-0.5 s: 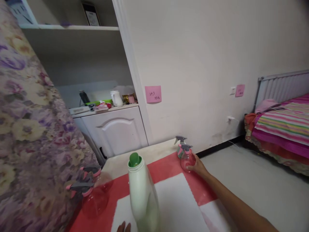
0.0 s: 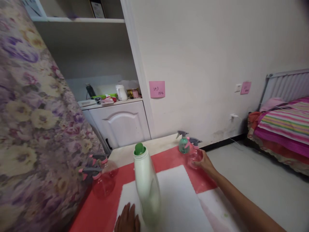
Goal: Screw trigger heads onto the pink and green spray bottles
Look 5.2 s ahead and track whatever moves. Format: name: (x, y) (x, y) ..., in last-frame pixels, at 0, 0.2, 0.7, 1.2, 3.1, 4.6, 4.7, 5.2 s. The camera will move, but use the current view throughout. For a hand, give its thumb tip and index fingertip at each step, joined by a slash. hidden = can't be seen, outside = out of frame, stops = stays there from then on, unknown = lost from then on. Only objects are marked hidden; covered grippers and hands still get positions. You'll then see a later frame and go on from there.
translucent pink spray bottle body: (194, 159) (201, 180) outside outside outside outside stops
grey and pink trigger head with tube: (194, 142) (203, 156) (182, 205) (177, 220) (173, 230) (175, 231) stops
right hand: (194, 162)/(197, 151) (200, 185)/(203, 167) outside/(190, 220) outside outside/(181, 229) outside/(185, 229) outside/(185, 229) outside/(184, 229)

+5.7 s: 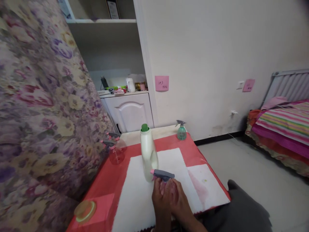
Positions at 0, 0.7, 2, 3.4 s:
grey and pink trigger head with tube: (163, 175) (155, 170) (154, 202) (138, 189)
left hand: (169, 180)/(166, 177) (160, 177)/(158, 169) (162, 210)/(161, 192) (128, 200)/(133, 187)
right hand: (167, 196)/(172, 179) (167, 203)/(172, 179) (168, 201)/(172, 182) (169, 206)/(174, 183)

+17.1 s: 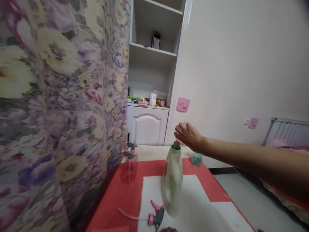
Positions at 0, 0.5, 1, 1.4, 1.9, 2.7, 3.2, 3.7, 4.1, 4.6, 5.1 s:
translucent pink spray bottle body: (184, 136) (184, 142) (188, 143) (202, 158) outside outside outside outside stops
grey and pink trigger head with tube: (157, 217) (157, 217) (157, 217) (157, 217) (157, 217) (159, 215) (175, 212) (189, 196) (199, 193) (202, 205) (198, 204)
right hand: (188, 139)/(178, 136) (190, 143)/(179, 138) (195, 145)/(183, 139) (203, 167)/(201, 148) outside/(205, 215) outside/(205, 215) outside/(204, 215) stops

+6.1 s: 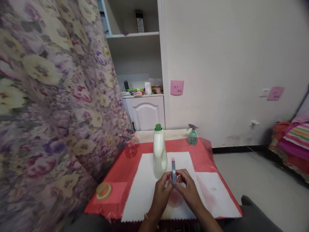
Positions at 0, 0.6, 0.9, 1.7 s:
left hand: (175, 181)/(176, 173) (167, 179)/(170, 173) (174, 170)/(173, 173) (176, 171)/(172, 175)

